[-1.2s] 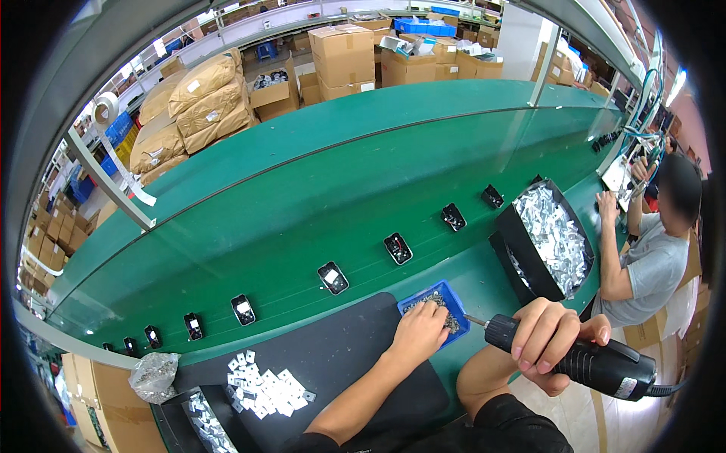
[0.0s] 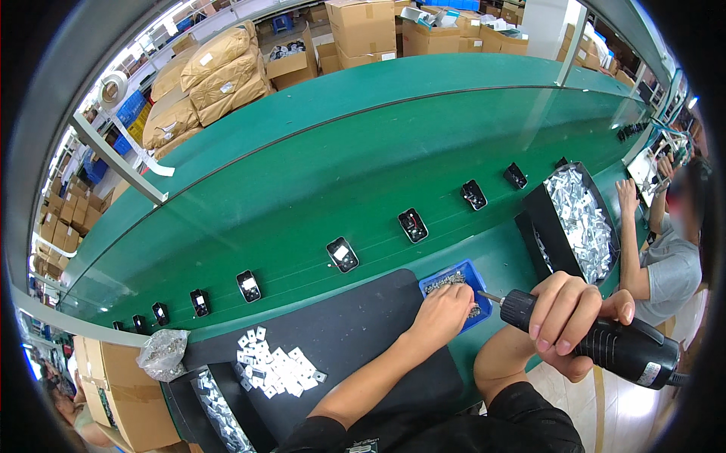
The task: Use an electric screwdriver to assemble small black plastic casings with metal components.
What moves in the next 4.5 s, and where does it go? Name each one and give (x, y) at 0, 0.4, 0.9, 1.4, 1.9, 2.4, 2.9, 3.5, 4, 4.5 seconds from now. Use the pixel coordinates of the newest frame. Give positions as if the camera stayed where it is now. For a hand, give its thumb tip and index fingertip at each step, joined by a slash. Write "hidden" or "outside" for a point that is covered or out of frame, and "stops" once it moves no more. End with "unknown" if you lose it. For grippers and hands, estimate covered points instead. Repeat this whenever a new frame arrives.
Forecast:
black electric screwdriver: (590, 337) (579, 342) (574, 349) (571, 339) (566, 342) (562, 336) (600, 298) (596, 307) (604, 315) (610, 314)
small metal screw: hidden (471, 292) (467, 297) (449, 296) (452, 297) (498, 292) (527, 288) (519, 300) stops
small square metal plate: hidden hidden hidden hidden hidden hidden hidden (295, 356) (359, 282) (379, 232)
left hand: (469, 302)/(464, 298) (472, 303)/(470, 296) (454, 292)/(459, 281) (445, 297)/(449, 286) (445, 301)/(448, 290) (422, 336)/(423, 263) (287, 363)/(280, 360) (297, 359)/(287, 359) (354, 289)/(349, 284) (375, 236)/(369, 235)
right hand: (577, 378)/(633, 310) (561, 384)/(619, 318) (567, 391)/(621, 332) (565, 388)/(618, 325) (560, 391)/(611, 333) (568, 386)/(619, 321) (646, 327)/(649, 302) (648, 337)/(637, 319) (638, 348)/(657, 302) (638, 346)/(658, 296)

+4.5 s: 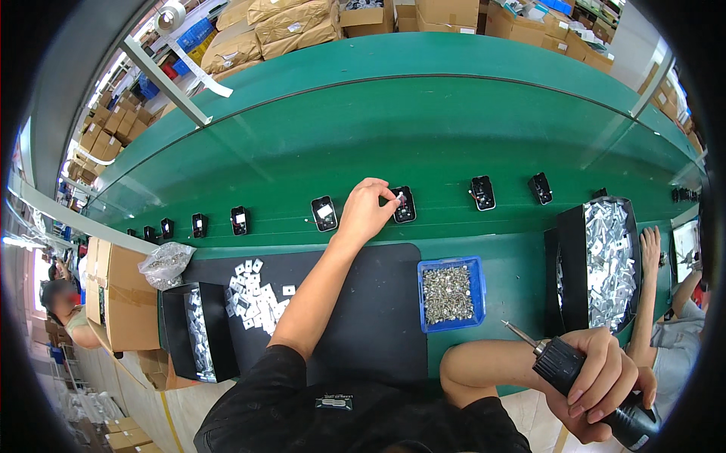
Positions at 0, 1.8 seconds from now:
black electric screwdriver: (590, 387) (521, 378)
small metal screw: (504, 323) (415, 291)
small square metal plate: (400, 199) (419, 290)
black plastic casing: (403, 205) (408, 295)
left hand: (395, 203)/(390, 200) (421, 329)/(426, 255)
right hand: (597, 442)/(645, 398) (519, 435)/(603, 397)

